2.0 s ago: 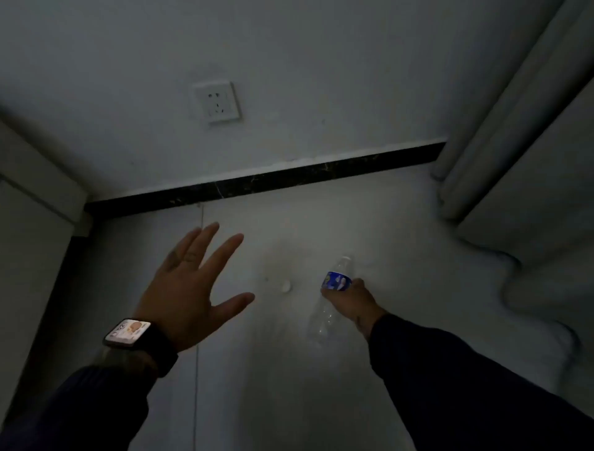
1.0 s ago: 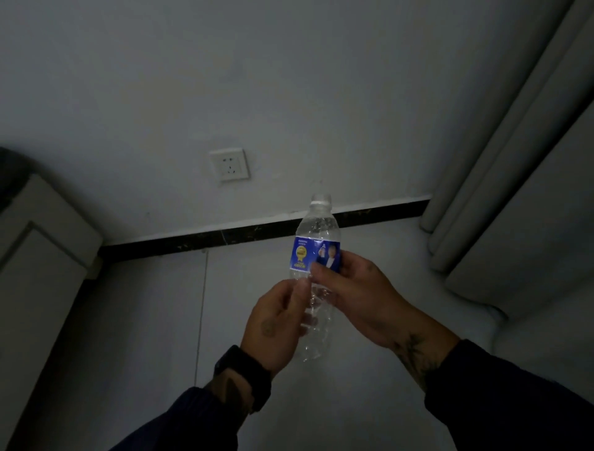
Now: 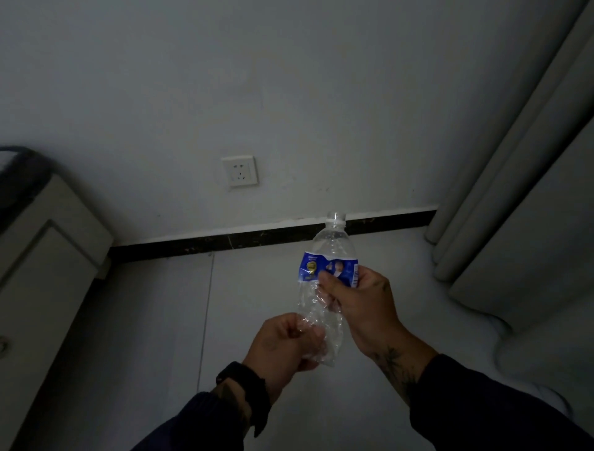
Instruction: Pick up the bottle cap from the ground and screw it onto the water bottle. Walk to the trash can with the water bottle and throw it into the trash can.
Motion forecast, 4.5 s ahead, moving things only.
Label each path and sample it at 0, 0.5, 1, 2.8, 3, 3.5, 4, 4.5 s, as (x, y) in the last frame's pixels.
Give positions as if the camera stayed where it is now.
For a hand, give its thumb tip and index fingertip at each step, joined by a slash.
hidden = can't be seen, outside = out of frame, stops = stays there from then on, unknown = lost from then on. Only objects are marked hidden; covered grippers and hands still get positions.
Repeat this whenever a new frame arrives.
clear plastic water bottle with blue label: (327, 290) (352, 314) (359, 338) (351, 261) (350, 280) (355, 211) hidden hidden
white bottle cap: (291, 336) (291, 336) hidden (285, 248) (294, 249) (290, 85) hidden hidden
left hand: (321, 334)/(320, 339) (290, 333)/(283, 332) (292, 357)/(294, 326) (295, 255)/(297, 243) (302, 260)/(309, 234) (297, 124)/(318, 64) unknown
right hand: (321, 275)/(324, 271) (348, 305)/(349, 302) (353, 327)/(355, 324) (349, 254)/(356, 262) (339, 280)/(347, 282) (340, 204)/(340, 188) unknown

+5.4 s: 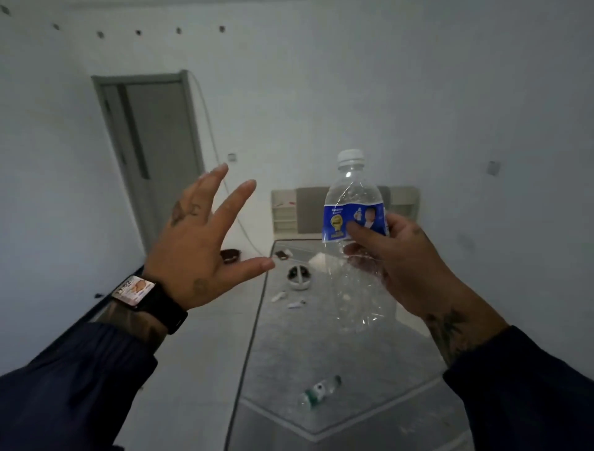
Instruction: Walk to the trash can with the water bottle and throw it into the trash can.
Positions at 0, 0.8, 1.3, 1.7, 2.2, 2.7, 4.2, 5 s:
clear plastic water bottle with blue label: (356, 244) (137, 233) (142, 197) (155, 183) (171, 173) (191, 166) (219, 197) (224, 254)
white bottle cap: (350, 156) (128, 177) (137, 161) (153, 156) (171, 151) (191, 149) (220, 186) hidden
left hand: (271, 262)/(251, 180) (55, 248)/(46, 200) (93, 206)/(88, 175) (117, 188)/(115, 166) (141, 174)/(140, 157) (169, 169)/(168, 157) (207, 195)/(207, 188) (215, 248)/(215, 241)
right hand: (350, 227)/(347, 219) (130, 222)/(134, 218) (138, 189)/(140, 188) (152, 177)/(155, 177) (169, 167)/(171, 167) (191, 162)/(191, 162) (219, 195)/(219, 194) (225, 253)/(226, 254)

